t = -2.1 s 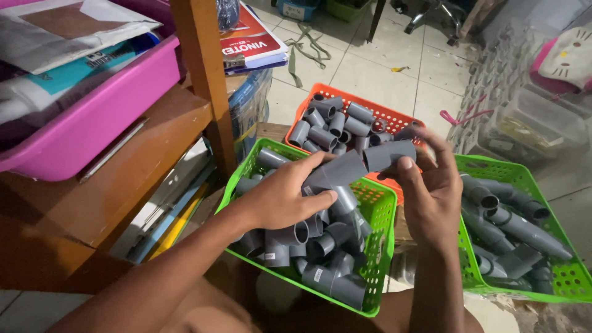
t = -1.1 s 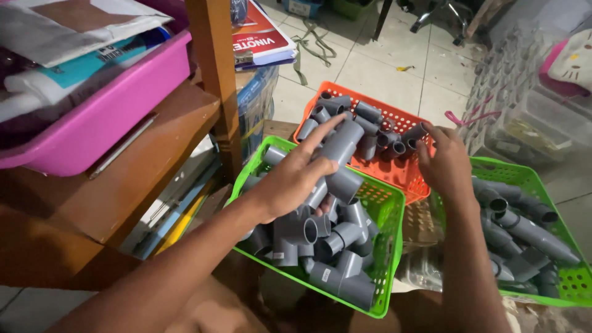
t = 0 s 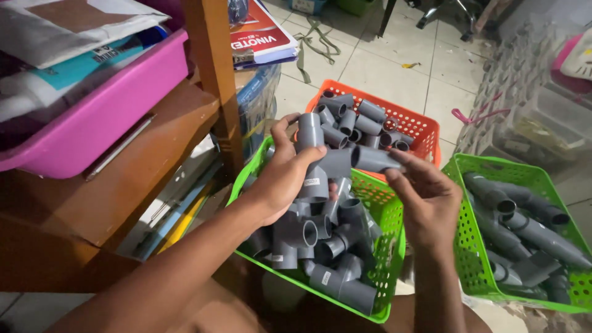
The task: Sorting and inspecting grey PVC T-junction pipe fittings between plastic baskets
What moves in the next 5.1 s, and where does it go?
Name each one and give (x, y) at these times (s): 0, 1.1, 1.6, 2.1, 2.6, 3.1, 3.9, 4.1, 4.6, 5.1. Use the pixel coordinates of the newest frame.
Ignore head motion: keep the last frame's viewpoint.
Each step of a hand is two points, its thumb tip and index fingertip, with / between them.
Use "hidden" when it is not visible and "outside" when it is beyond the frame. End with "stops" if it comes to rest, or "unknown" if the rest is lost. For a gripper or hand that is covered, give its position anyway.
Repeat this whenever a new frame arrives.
grey PVC T-fitting: (317, 162) (307, 160) (302, 152) (303, 151) (316, 148) (325, 151) (375, 167) (417, 162) outside (541, 206)
short grey PVC pipe: (309, 123) (290, 127) (280, 117) (280, 118) (275, 124) (286, 111) (334, 130) (372, 126) hidden hidden
short grey PVC pipe: (375, 160) (336, 143) (331, 128) (334, 123) (354, 116) (366, 124) (430, 141) (476, 130) hidden hidden
short grey PVC pipe: hidden hidden (366, 147) (369, 140) (366, 191) (362, 195) (395, 209) (438, 204) outside outside
left hand: (324, 146)/(301, 116) (313, 129)/(287, 124) (300, 120)/(276, 115) (304, 121)/(276, 118) (307, 125)/(279, 124) (311, 128)/(291, 113) (355, 177)/(341, 138) (369, 194)/(363, 126) (346, 163)/(342, 116) (342, 158)/(346, 126)
right hand: (384, 173)/(397, 152) (358, 160)/(369, 137) (362, 152)/(376, 140) (369, 145)/(374, 126) (371, 210)/(400, 203) (358, 214)/(390, 218) (376, 215)/(387, 180) (424, 208)/(439, 173) outside (544, 219)/(564, 221)

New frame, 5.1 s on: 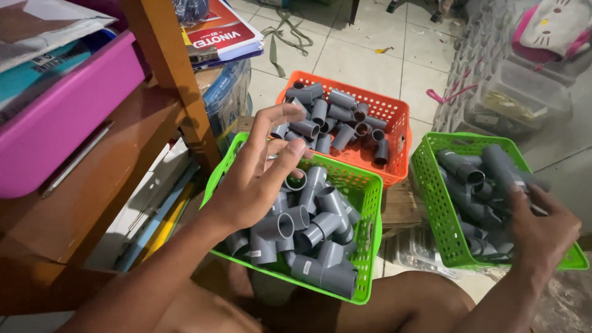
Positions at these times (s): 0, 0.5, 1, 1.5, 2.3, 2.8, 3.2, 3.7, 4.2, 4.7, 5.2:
grey PVC T-fitting: (505, 174) (491, 172) stops
short grey PVC pipe: (555, 195) (534, 198) (509, 201) stops
grey PVC T-fitting: (265, 237) (265, 237) (265, 237) (265, 237) (289, 139) (291, 144) (299, 158) (305, 171) (299, 166) (288, 158) (287, 158)
short grey PVC pipe: hidden hidden hidden hidden (341, 136) (342, 147) (353, 114) (343, 142) (318, 131) (304, 121) (287, 116)
left hand: (298, 145)/(303, 113) (303, 172)/(312, 159) (259, 159)/(265, 143) (274, 170)/(278, 156) (299, 139)/(300, 136) (297, 142)/(297, 140) (309, 155)/(315, 144) (317, 178)/(316, 172) (310, 158)/(314, 141) (298, 147)/(303, 112) (289, 141)/(279, 115)
right hand: (513, 187)/(532, 186) (518, 178)/(508, 169) (297, 261)/(291, 213) (285, 240)/(284, 211) (346, 136)/(346, 123) (343, 145)/(345, 123) (374, 115)/(376, 95) (367, 140)/(354, 116) (393, 119)/(393, 96) (354, 147)/(361, 159) (356, 140)/(358, 140)

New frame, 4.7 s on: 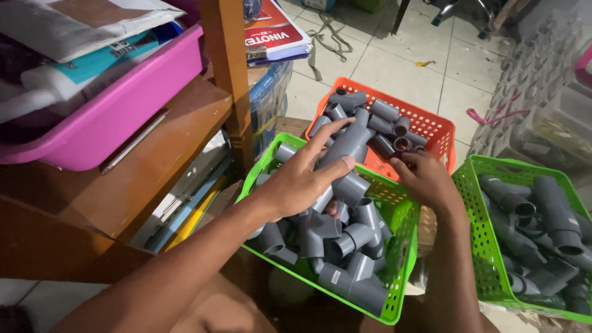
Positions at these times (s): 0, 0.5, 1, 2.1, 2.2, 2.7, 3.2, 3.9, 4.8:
grey PVC T-fitting: (339, 168) (333, 167) (321, 156) (309, 154) (310, 154) (305, 151) (303, 144) (310, 140) (295, 122)
short grey PVC pipe: (357, 132) (337, 124) (312, 113) (298, 118) (299, 117) (293, 115) (284, 109) (280, 109) (242, 102)
short grey PVC pipe: (413, 161) (420, 163) (377, 141) (341, 128) (343, 129) (338, 124) (336, 114) (341, 104) (310, 76)
short grey PVC pipe: hidden hidden hidden hidden hidden hidden hidden (360, 130) (342, 153)
left hand: (350, 158)/(356, 122) (338, 150)/(328, 122) (322, 132)/(310, 118) (307, 125)/(306, 129) (308, 124)/(306, 128) (300, 121)/(298, 125) (294, 115)/(292, 119) (298, 107)/(286, 109) (271, 97)/(248, 97)
right hand: (393, 161)/(398, 175) (398, 155)/(398, 155) (435, 181)/(398, 155) (376, 163)/(382, 162) (376, 163)/(380, 171) (375, 164)/(379, 180) (350, 154)/(350, 151) (358, 146)/(356, 141) (352, 236)/(347, 177)

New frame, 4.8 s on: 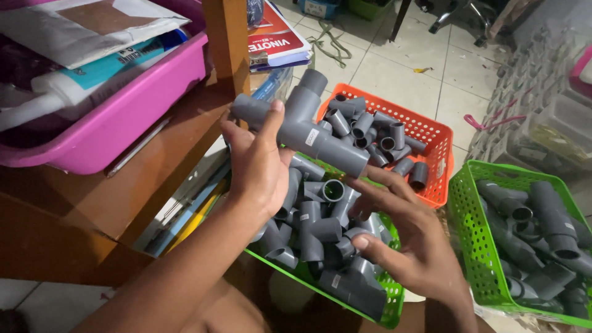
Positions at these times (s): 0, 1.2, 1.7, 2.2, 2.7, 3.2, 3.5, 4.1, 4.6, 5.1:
grey PVC T-fitting: (298, 128) (378, 161) (410, 178) outside (541, 279) stops
short grey PVC pipe: (246, 107) (320, 132) (364, 147) (560, 268) hidden hidden hidden hidden hidden hidden
short grey PVC pipe: (313, 83) (401, 114) (454, 139) outside (551, 254) stops
short grey PVC pipe: (345, 158) (431, 193) (447, 212) outside (575, 310) stops
left hand: (275, 103)/(252, 103) (352, 156)/(328, 131) (393, 211)/(374, 131) (374, 222)/(385, 163) (357, 219)/(365, 187) (334, 183)/(346, 167) (303, 161)/(312, 146) (312, 189)/(325, 177) (317, 190)/(331, 182) (320, 206)/(324, 180)
right hand: (353, 239)/(348, 181) (406, 199)/(406, 149) (431, 222)/(421, 195) outside (557, 317)/(574, 285) (457, 299)/(447, 238) (369, 217)/(362, 185) (336, 214)/(329, 181) (335, 207)/(334, 188) (345, 197)/(345, 185)

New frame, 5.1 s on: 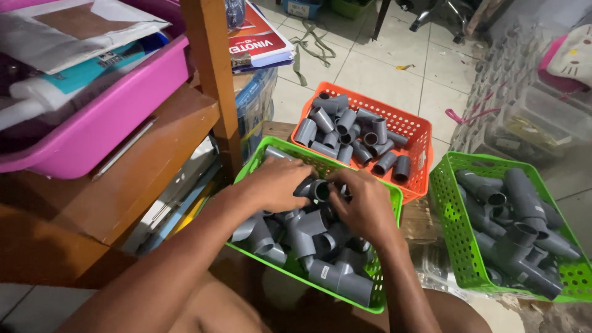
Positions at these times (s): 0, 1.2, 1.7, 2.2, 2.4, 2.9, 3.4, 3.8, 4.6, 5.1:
grey PVC T-fitting: (314, 190) (312, 148) (304, 137) (306, 139) (314, 142) (313, 144) (321, 154) (317, 152) (317, 175) (326, 179)
short grey PVC pipe: hidden hidden hidden hidden hidden (371, 136) (373, 142) (377, 131) (350, 160) (365, 167)
left hand: (307, 202)/(310, 176) (317, 151)/(305, 129) (312, 138)/(301, 128) (315, 139)/(304, 128) (315, 137)/(306, 136) (319, 144)/(312, 135) (331, 159)/(327, 142) (332, 168)/(328, 144) (331, 194)/(339, 157) (335, 197)/(349, 154)
right hand: (331, 192)/(331, 180) (412, 124)/(408, 112) unknown

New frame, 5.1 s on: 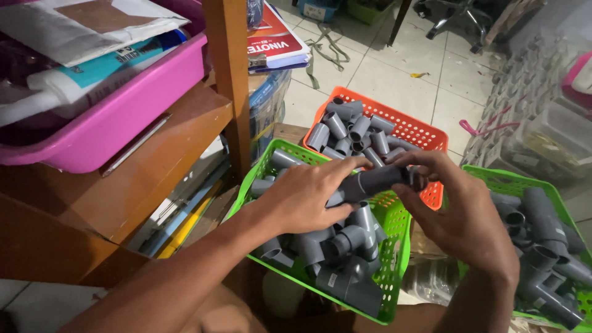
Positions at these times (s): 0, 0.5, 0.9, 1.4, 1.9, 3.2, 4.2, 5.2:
grey PVC T-fitting: (344, 191) (339, 164) (320, 139) (313, 134) (321, 142) (362, 156) (335, 151) (321, 143)
short grey PVC pipe: (382, 179) (345, 128) (296, 99) (286, 97) (291, 110) (320, 130) (312, 192) (320, 188)
short grey PVC pipe: hidden hidden hidden (352, 107) (379, 114) (419, 168) (349, 108) (311, 100)
left hand: (348, 208)/(366, 164) (351, 170)/(343, 103) (317, 126)/(291, 91) (313, 117)/(281, 91) (315, 124)/(286, 112) (312, 115)/(349, 124) (342, 144)/(343, 152) (331, 133)/(323, 139)
right hand: (396, 193)/(399, 165) (415, 140)/(413, 119) (374, 153)/(376, 126) (341, 124)/(339, 99) (379, 123)/(387, 103) (431, 171)/(425, 157) (414, 159)/(420, 134) (404, 157)/(407, 138)

